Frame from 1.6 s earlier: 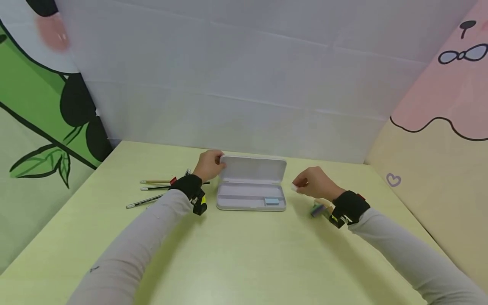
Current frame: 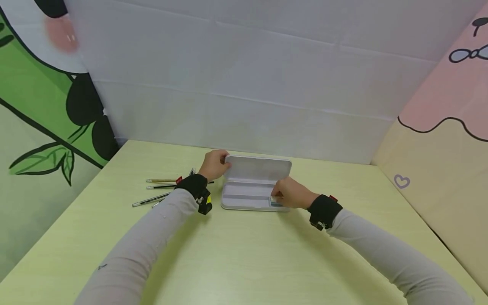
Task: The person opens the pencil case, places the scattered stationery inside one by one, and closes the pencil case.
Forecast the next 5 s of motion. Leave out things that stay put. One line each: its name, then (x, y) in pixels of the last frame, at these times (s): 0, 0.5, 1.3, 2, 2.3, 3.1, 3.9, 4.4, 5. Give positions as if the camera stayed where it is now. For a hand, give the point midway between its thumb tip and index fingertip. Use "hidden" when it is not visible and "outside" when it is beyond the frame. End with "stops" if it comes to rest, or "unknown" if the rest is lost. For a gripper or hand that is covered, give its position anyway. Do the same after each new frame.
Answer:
brown and green eraser: hidden hidden (341, 217) (339, 216) (338, 215) (321, 193) (290, 183) (273, 185) (256, 189)
right hand: (267, 199) (271, 198) (319, 196) (331, 213) (330, 214) (315, 195) (285, 187) (267, 188) (251, 192)

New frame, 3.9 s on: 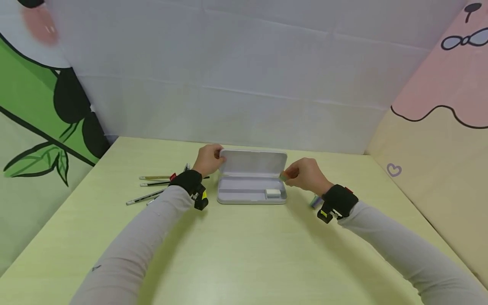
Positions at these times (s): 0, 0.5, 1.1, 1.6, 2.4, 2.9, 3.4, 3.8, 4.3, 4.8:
brown and green eraser: (284, 176) (266, 179) (251, 183) (235, 190) (226, 193) stops
right hand: (278, 180) (261, 181) (246, 186) (230, 191) (222, 192) (220, 193) (218, 194) (227, 194) (246, 189) (267, 185)

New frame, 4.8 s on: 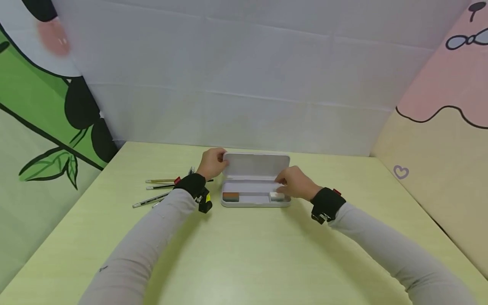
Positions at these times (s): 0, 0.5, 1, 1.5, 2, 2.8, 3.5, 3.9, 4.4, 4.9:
purple and teal eraser: (321, 204) (321, 204) (321, 204) (319, 205) (320, 201) (296, 192) (271, 188) (259, 189) (250, 194) (245, 197)
right hand: (270, 188) (295, 188) (305, 199) (311, 207) (314, 204) (288, 196) (265, 191) (253, 191) (243, 195) (239, 197)

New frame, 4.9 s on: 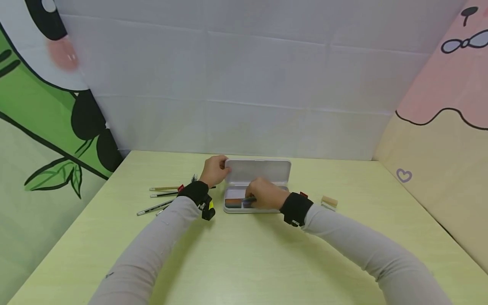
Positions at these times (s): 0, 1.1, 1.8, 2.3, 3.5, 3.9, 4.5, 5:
right hand: (242, 202) (236, 205) (244, 201) (268, 195) (308, 192) (314, 192) (318, 198) (315, 200)

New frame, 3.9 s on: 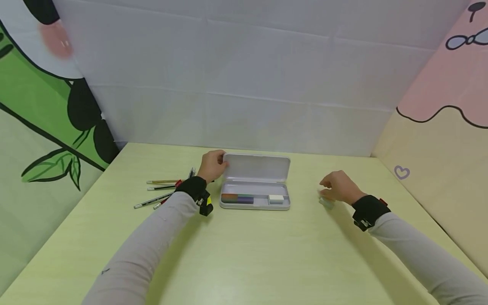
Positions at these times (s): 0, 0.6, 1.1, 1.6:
tan eraser: (328, 196) (328, 196) (322, 194) (316, 188)

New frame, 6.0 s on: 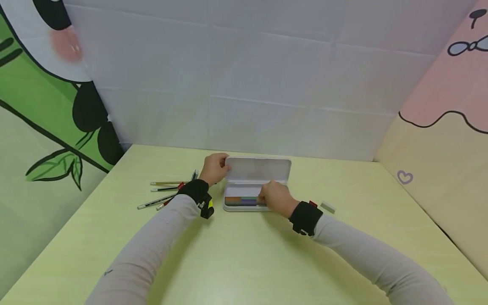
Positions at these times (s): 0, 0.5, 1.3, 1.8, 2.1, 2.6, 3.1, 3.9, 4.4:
pale green eraser: (328, 208) (328, 208) (328, 208) (328, 208) (328, 208) (328, 208) (325, 206) (311, 196) (300, 195)
right hand: (254, 200) (252, 200) (269, 195) (291, 192) (305, 195) (317, 202) (316, 203) (303, 195) (291, 194)

